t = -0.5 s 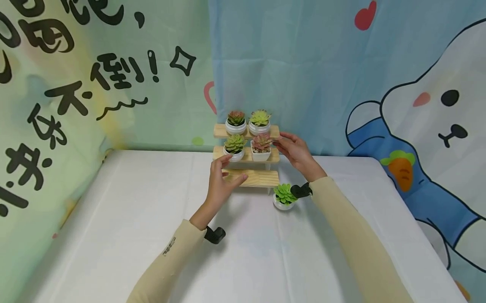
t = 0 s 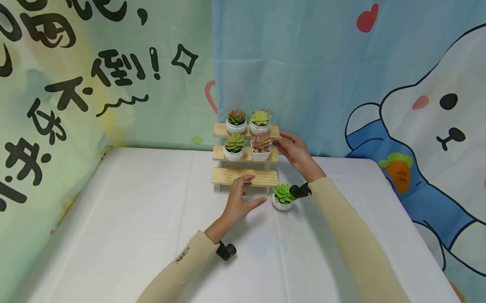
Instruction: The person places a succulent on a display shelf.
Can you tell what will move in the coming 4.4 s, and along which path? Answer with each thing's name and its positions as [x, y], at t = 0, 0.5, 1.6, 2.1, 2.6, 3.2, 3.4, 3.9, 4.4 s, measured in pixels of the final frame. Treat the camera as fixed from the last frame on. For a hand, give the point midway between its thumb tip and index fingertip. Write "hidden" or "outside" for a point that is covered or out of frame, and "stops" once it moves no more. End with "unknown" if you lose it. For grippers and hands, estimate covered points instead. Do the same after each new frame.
bright green succulent in a round white pot: [283, 197] [283, 197] [283, 196] [284, 197] [281, 199] [269, 196] [266, 192] [256, 179] [248, 173]
left hand: [275, 184] [288, 196] [296, 196] [297, 197] [293, 198] [282, 194] [278, 191] [269, 179] [262, 173]

